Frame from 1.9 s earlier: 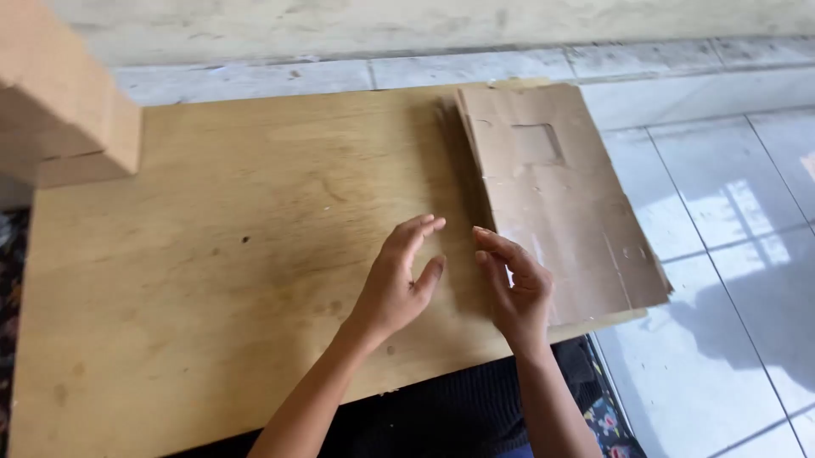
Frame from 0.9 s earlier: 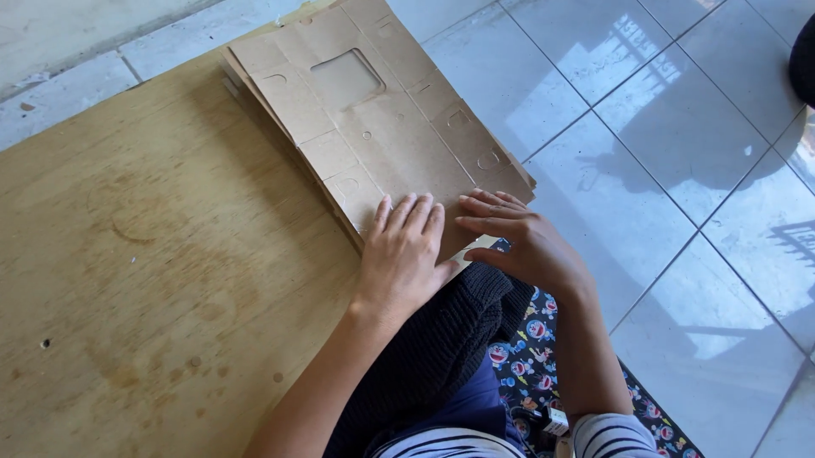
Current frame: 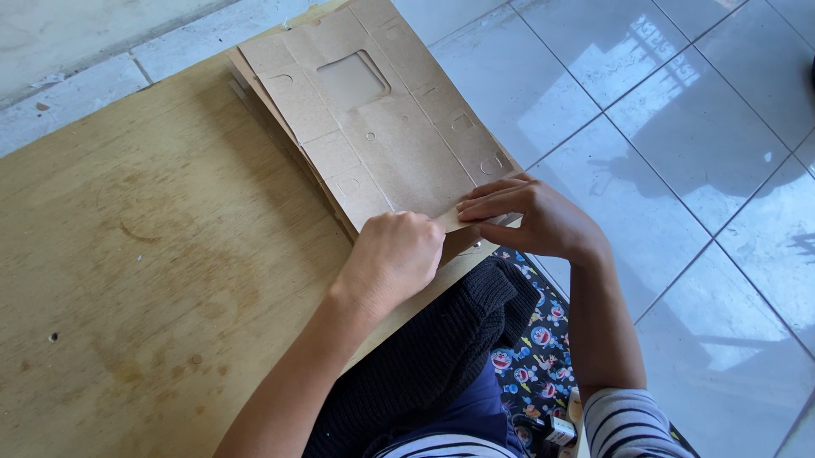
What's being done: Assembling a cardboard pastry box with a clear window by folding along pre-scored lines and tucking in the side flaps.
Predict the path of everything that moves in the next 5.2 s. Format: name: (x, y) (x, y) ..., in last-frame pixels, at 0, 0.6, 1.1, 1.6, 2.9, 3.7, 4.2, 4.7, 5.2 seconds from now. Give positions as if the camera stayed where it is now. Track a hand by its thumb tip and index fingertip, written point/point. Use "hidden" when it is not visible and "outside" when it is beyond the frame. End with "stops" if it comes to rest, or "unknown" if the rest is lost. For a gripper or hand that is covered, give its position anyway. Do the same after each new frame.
brown cardboard box blank with window: (382, 127) (389, 149) (30, 349) (32, 359) (29, 376) (41, 359) (10, 385) (75, 337) (89, 327)
left hand: (424, 238)/(421, 251) (414, 234)/(419, 239) (212, 391)/(212, 374) (196, 419)/(184, 391) (208, 408)/(176, 368) (154, 413)/(121, 359) (217, 423)/(216, 401) (251, 379)/(226, 344) (263, 366)/(236, 330)
right hand: (474, 231)/(458, 218) (501, 223)/(481, 202) (311, 321)/(283, 300) (275, 360)/(265, 344) (269, 360)/(264, 327) (248, 370)/(217, 365) (246, 343)/(242, 335) (243, 326)/(255, 320) (261, 335)/(226, 321)

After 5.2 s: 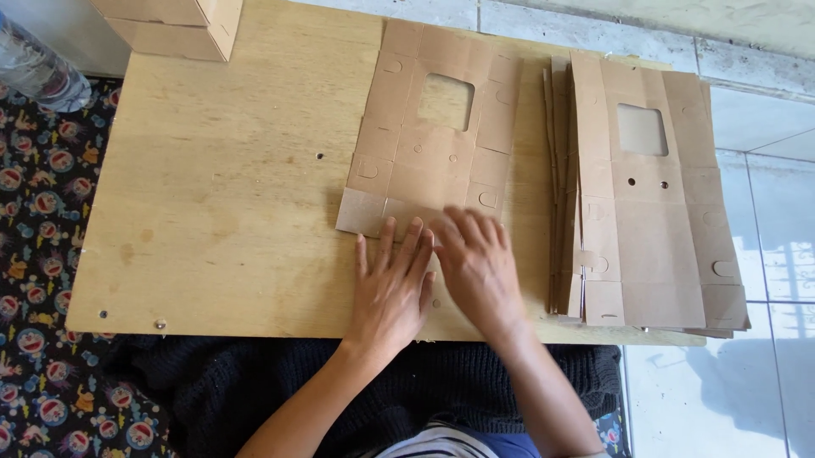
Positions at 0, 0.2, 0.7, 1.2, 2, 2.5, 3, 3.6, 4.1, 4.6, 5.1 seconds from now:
brown cardboard box blank with window: (432, 162) (435, 160) (427, 161) (421, 151) (435, 170) (434, 168) (438, 167) (430, 159) (437, 189) (416, 228) (431, 191)
left hand: (430, 275)/(429, 234) (411, 279)/(426, 240) (412, 278)/(410, 240) (415, 270)/(418, 228) (436, 290)/(417, 243) (432, 288)/(417, 241) (440, 280)/(428, 239) (365, 260)/(334, 189) (368, 265)/(393, 231) (349, 265)/(368, 259) (369, 189)/(348, 183)
right hand: (438, 251)/(431, 222) (433, 262)/(424, 229) (448, 278)/(449, 244) (433, 263)/(439, 226) (464, 275)/(474, 241) (452, 277)/(462, 239) (440, 277)/(439, 237) (496, 265)/(503, 253) (507, 280)/(515, 282) (459, 314)/(466, 270) (473, 225)/(508, 198)

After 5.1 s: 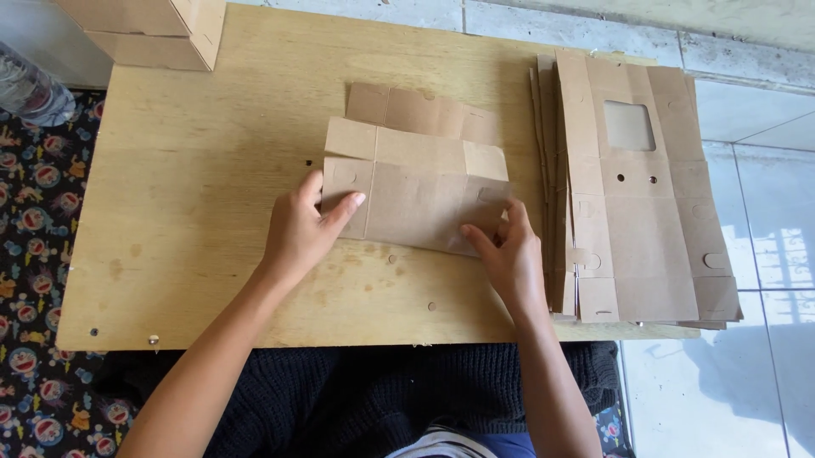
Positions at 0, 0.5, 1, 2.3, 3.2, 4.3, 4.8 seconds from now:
brown cardboard box blank with window: (418, 197) (414, 193) (410, 191) (407, 184) stops
left hand: (355, 199)/(335, 193) (383, 223)/(402, 211) (397, 260)/(407, 239) (400, 272)/(404, 241) (371, 276)/(377, 233) (368, 266)/(372, 238) (344, 232)/(296, 161)
right hand: (461, 229)/(495, 201) (460, 230)/(503, 178) (468, 195)/(485, 160) (415, 272)/(401, 240) (423, 261)/(421, 238) (448, 260)/(452, 243) (465, 250)/(507, 195)

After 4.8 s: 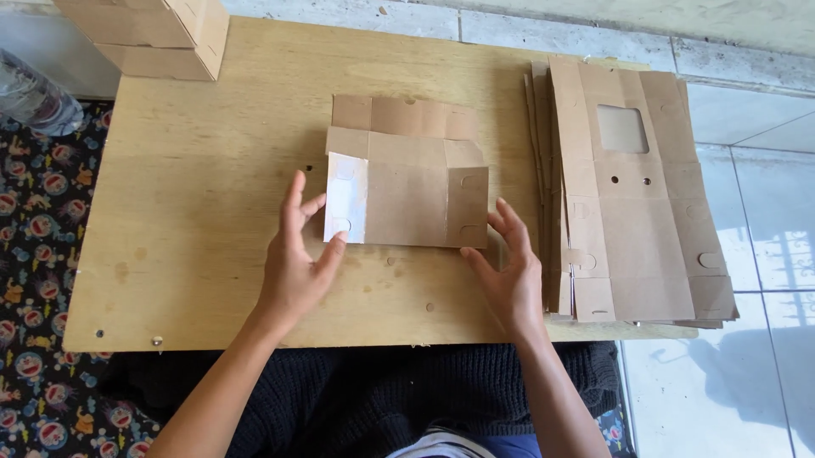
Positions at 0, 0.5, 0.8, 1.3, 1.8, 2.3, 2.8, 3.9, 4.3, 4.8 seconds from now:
brown cardboard box blank with window: (406, 188) (426, 173) (420, 151) (405, 117) (398, 172) (392, 180) (395, 172) stops
left hand: (344, 236)/(298, 168) (348, 190)/(351, 185) (342, 158)/(342, 153) (306, 91)/(315, 83) (360, 203)/(343, 211) (347, 227)/(308, 151) (367, 226)/(390, 208) (382, 273)/(390, 240) (365, 272)/(372, 235) (378, 271)/(390, 238)
right hand: (463, 252)/(502, 198) (465, 257)/(518, 185) (456, 226)/(476, 214) (459, 178)/(462, 177) (446, 213)/(458, 196) (441, 210)/(462, 186) (445, 213)/(476, 177) (418, 260)/(401, 235) (443, 259)/(426, 234) (411, 267)/(399, 238)

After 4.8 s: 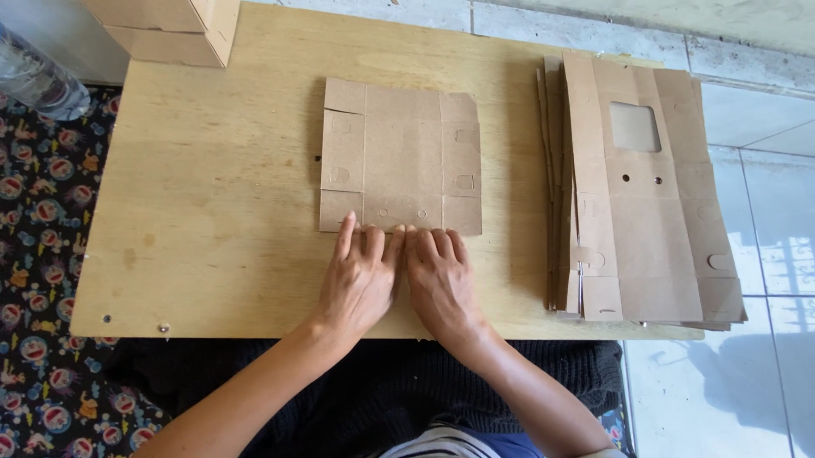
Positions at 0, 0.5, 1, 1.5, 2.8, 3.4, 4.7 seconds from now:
brown cardboard box blank with window: (402, 163) (404, 164) (403, 166) (411, 160) (434, 146) (492, 109) (416, 144)
left hand: (384, 263)/(398, 230) (370, 259)/(376, 230) (346, 247)/(349, 204) (342, 237)/(335, 177) (360, 171)/(343, 139) (367, 153)/(366, 151) (388, 217)/(378, 171)
right hand: (418, 261)/(407, 230) (453, 253)/(440, 230) (468, 246)/(499, 211) (471, 231)/(494, 183) (519, 163)/(520, 165) (497, 188)/(511, 169) (445, 248)/(432, 238)

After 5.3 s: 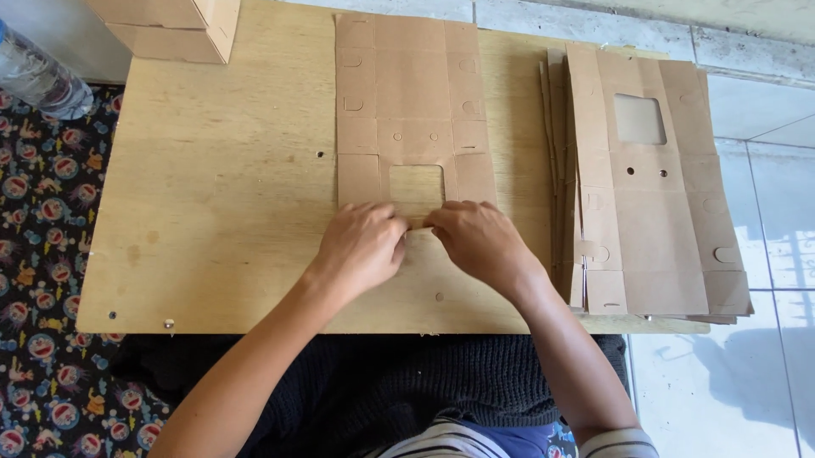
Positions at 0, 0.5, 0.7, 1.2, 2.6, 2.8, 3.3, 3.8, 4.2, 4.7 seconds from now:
brown cardboard box blank with window: (414, 130) (411, 129) (410, 128) (410, 129) (410, 124) (407, 126) (391, 138) (353, 195) stops
left hand: (394, 240)/(392, 237) (395, 215)/(397, 183) (398, 233)/(399, 225) (404, 263)/(407, 224) (382, 250)/(378, 220) (394, 251)/(385, 221) (423, 287)/(425, 252) (473, 315)/(475, 288) (410, 253)/(403, 217) (467, 232)/(469, 195)
right hand: (436, 226)/(436, 229) (438, 219)/(429, 193) (435, 220)/(432, 192) (420, 253)/(415, 221) (475, 251)/(456, 217) (453, 261)/(424, 212) (451, 237)/(459, 213) (420, 207)/(446, 171) (488, 187)/(488, 127) (485, 142)/(478, 105)

